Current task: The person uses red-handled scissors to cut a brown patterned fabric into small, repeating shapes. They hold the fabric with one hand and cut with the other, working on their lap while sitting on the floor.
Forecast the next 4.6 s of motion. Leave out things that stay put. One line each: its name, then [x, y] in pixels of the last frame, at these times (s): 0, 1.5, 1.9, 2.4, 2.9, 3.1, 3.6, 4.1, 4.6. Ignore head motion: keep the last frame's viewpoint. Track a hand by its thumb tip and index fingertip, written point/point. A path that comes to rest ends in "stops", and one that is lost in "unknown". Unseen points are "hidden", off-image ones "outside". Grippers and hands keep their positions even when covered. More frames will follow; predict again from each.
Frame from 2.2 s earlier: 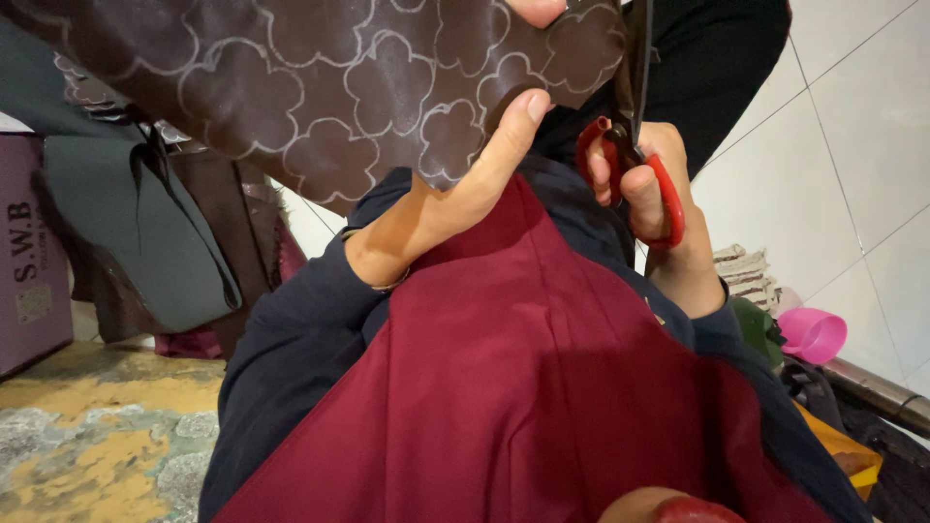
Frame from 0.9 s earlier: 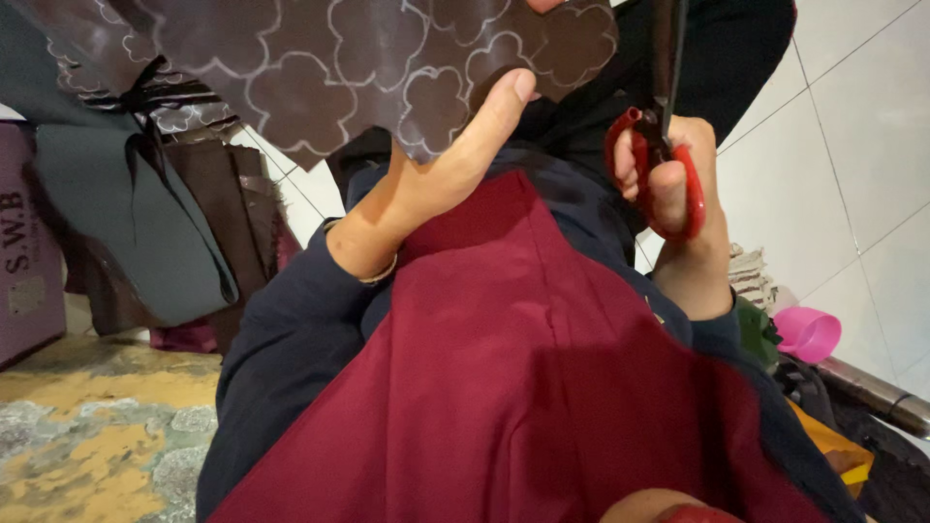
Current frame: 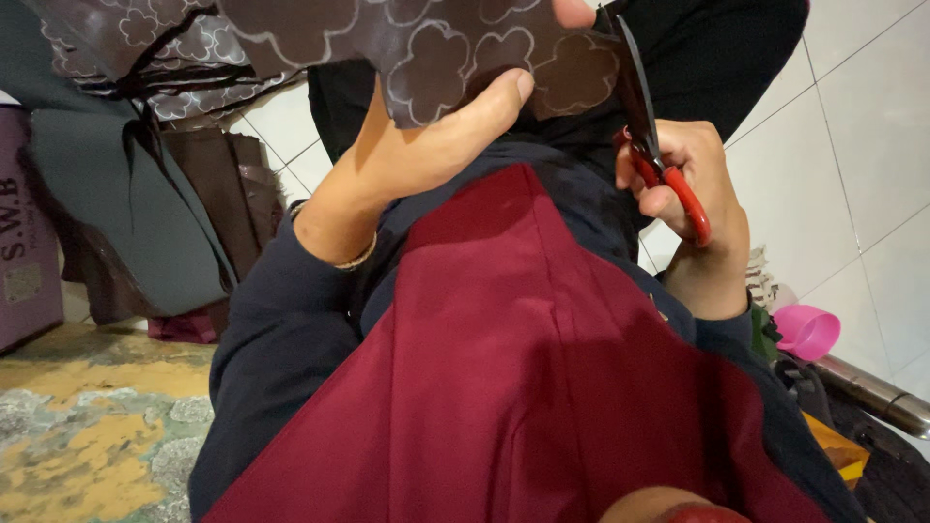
red-handled scissors: [650, 157] [649, 162] [659, 168] [667, 169] [678, 156] [756, 84] outside [901, 21] [726, 143]
brown flower-patterned fabric sheet: [436, 44] [481, 40] [493, 41] [506, 36] [515, 20] [530, 13] [626, 30] [696, 6] outside
left hand: [521, 68]/[554, 29] [559, 75]/[566, 41] [563, 77]/[571, 46] [557, 79]/[571, 52] [553, 65]/[568, 35] [532, 64]/[575, 48] [545, 53]/[579, 38] [578, 15]/outside [570, 27]/outside
right hand: [656, 214]/[631, 180] [655, 215]/[630, 185] [663, 215]/[647, 181] [681, 220]/[667, 197] [699, 206]/[669, 188] [725, 164]/[688, 100] outside outside/[848, 7] [722, 169]/[678, 155]

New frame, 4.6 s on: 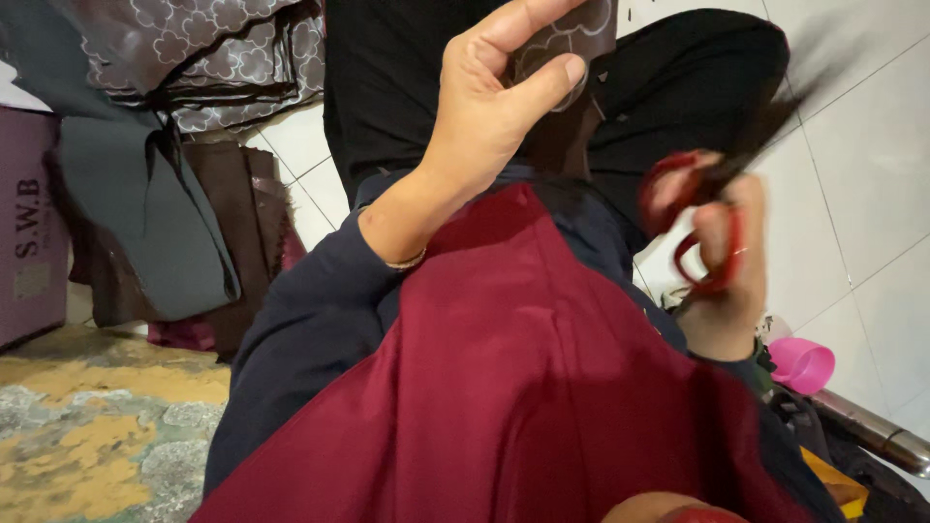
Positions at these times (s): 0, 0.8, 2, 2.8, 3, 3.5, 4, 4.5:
red-handled scissors: [716, 177] [638, 205] [649, 212] [648, 209] [648, 209] [642, 201] [638, 200] [632, 203]
brown flower-patterned fabric sheet: [578, 41] [595, 69] [601, 86] [602, 87] [602, 87] [596, 85] [599, 77] [598, 77]
left hand: [574, 69]/[580, 8] [592, 103]/[608, 30] [599, 127]/[635, 39] [603, 126]/[637, 40] [601, 125]/[634, 42] [593, 116]/[631, 35] [597, 111]/[632, 36] [597, 107]/[635, 31]
right hand: [713, 200]/[673, 187] [627, 241]/[621, 231] [632, 250]/[644, 233] [645, 252]/[643, 240] [644, 252]/[647, 244] [641, 244]/[632, 237] [632, 234]/[638, 237] [637, 238]/[620, 237]

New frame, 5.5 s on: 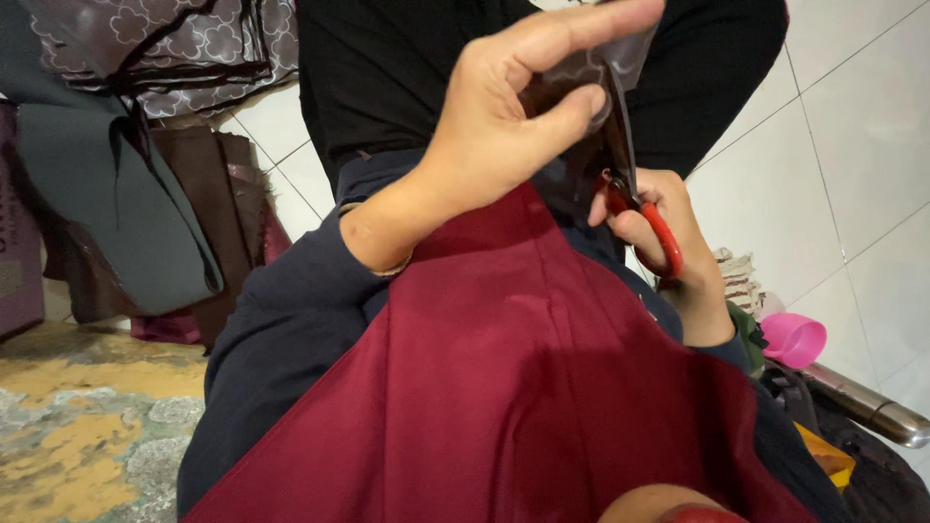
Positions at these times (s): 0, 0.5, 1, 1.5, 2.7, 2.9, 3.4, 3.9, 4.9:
red-handled scissors: [626, 186] [636, 185] [644, 182] [659, 175] [665, 173] [666, 173] [658, 171] [651, 172] [613, 167]
brown flower-patterned fabric sheet: [603, 61] [609, 69] [616, 76] [636, 85] [649, 85] [648, 86] [643, 76] [642, 73] [637, 82]
left hand: [590, 88]/[624, 22] [603, 108]/[635, 24] [610, 114]/[644, 34] [603, 127]/[654, 46] [583, 138]/[667, 53] [587, 135]/[664, 58] [577, 124]/[661, 47] [576, 118]/[655, 53] [560, 130]/[628, 72]
right hand: [621, 224]/[604, 219] [633, 226]/[616, 217] [640, 224]/[633, 211] [652, 221]/[662, 201] [672, 221]/[669, 201] [672, 222]/[679, 204] [669, 217]/[662, 206] [656, 211]/[654, 209] [623, 197]/[616, 217]

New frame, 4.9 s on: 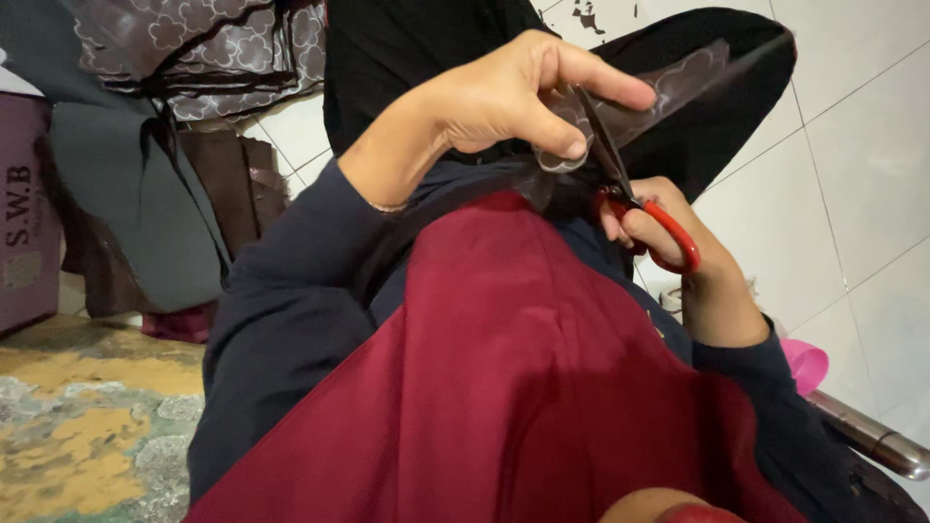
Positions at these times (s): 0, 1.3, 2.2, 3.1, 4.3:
red-handled scissors: [620, 189] [642, 132] [618, 136] [622, 125] [605, 171]
brown flower-patterned fabric sheet: [647, 110] [593, 61] [593, 61] [593, 61] [593, 29]
left hand: [573, 152]/[639, 100] [727, 445]/[847, 430] outside outside [588, 78]/[562, 82]
right hand: [630, 218]/[621, 237] [621, 149]/[584, 188] [606, 130]/[578, 165] [598, 127]/[578, 158] [566, 189]/[593, 192]

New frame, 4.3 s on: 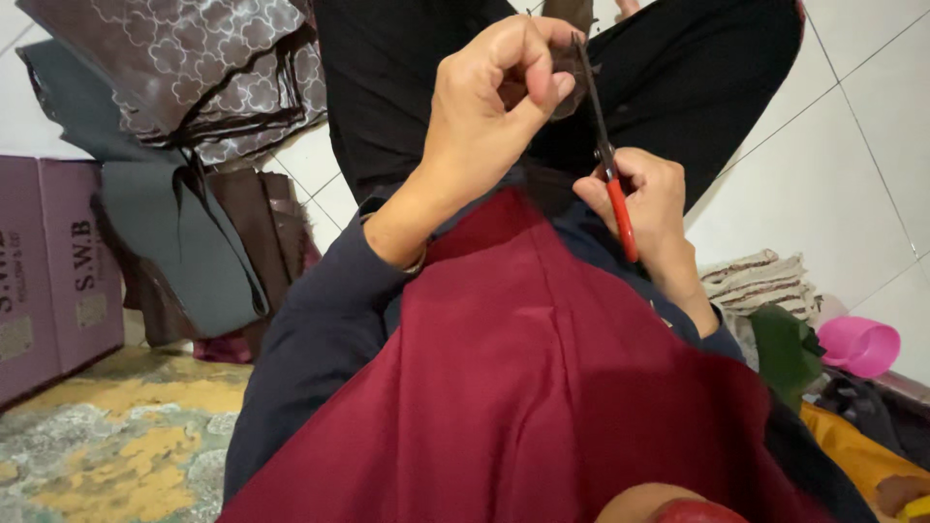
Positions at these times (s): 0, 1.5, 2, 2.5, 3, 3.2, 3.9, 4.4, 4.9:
red-handled scissors: [609, 163] [622, 178] [622, 162] [657, 136] [716, 82] [703, 78] [603, 134] [604, 130] [611, 131]
brown flower-patterned fabric sheet: [564, 29] [605, 47] [510, 49] [410, 51] stops
small brown flower cutout: hidden [574, 100] [571, 81] [549, 52] [598, 95] [587, 75] [575, 64] stops
left hand: [569, 76]/[543, 84] [590, 118]/[539, 102] [579, 87]/[550, 65] [560, 56]/[574, 18] [602, 109]/[580, 68] [589, 101]/[566, 39] [580, 78]/outside [581, 79]/outside [591, 74]/outside
right hand: [570, 185]/[601, 185] [666, 211]/[598, 216] [643, 207]/[595, 205] [616, 177]/[603, 119] [643, 114]/[631, 119] [649, 123]/[624, 91] [606, 196]/[554, 140] [629, 190]/[568, 161] [639, 188]/[569, 163]

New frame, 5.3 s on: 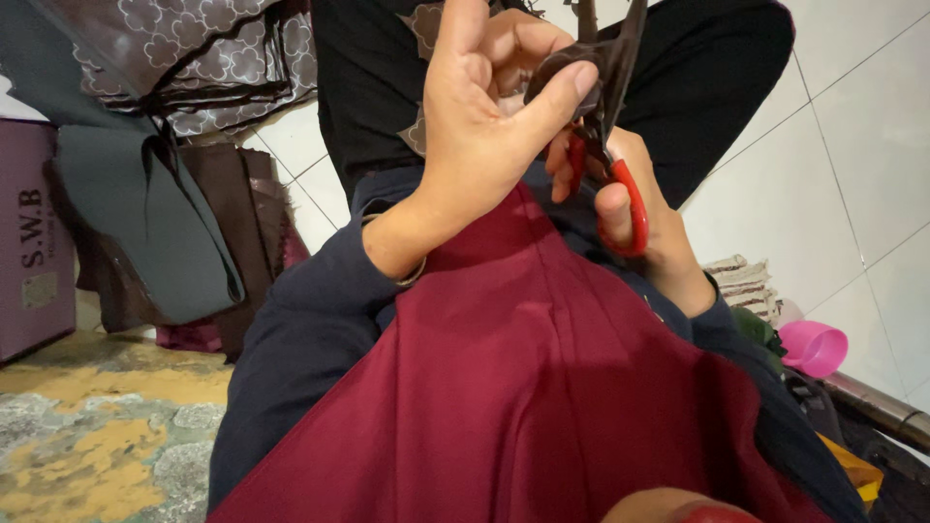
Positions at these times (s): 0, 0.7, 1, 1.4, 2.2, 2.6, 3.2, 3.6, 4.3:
red-handled scissors: [599, 137] [608, 145] [613, 146] [617, 146] [627, 149] [630, 141] [621, 135] [625, 139] [626, 141]
small brown flower cutout: [570, 76] [578, 85] [579, 89] [578, 92] [575, 97] [580, 68] [585, 34] [579, 32] [580, 28]
left hand: [581, 70]/outside [590, 75]/outside [586, 85]/outside [587, 88]/outside [596, 93]/outside [600, 74]/[583, 49] [597, 57]/[581, 25] [592, 55]/[584, 37] [603, 42]/[573, 39]
right hand: [628, 203]/[559, 164] [645, 206]/[563, 166] [641, 208]/[576, 138] [651, 209]/[588, 190] [666, 216]/[613, 191] [660, 202]/[618, 188] [643, 191]/[601, 186] [653, 192]/[607, 180] [657, 197]/[604, 181]

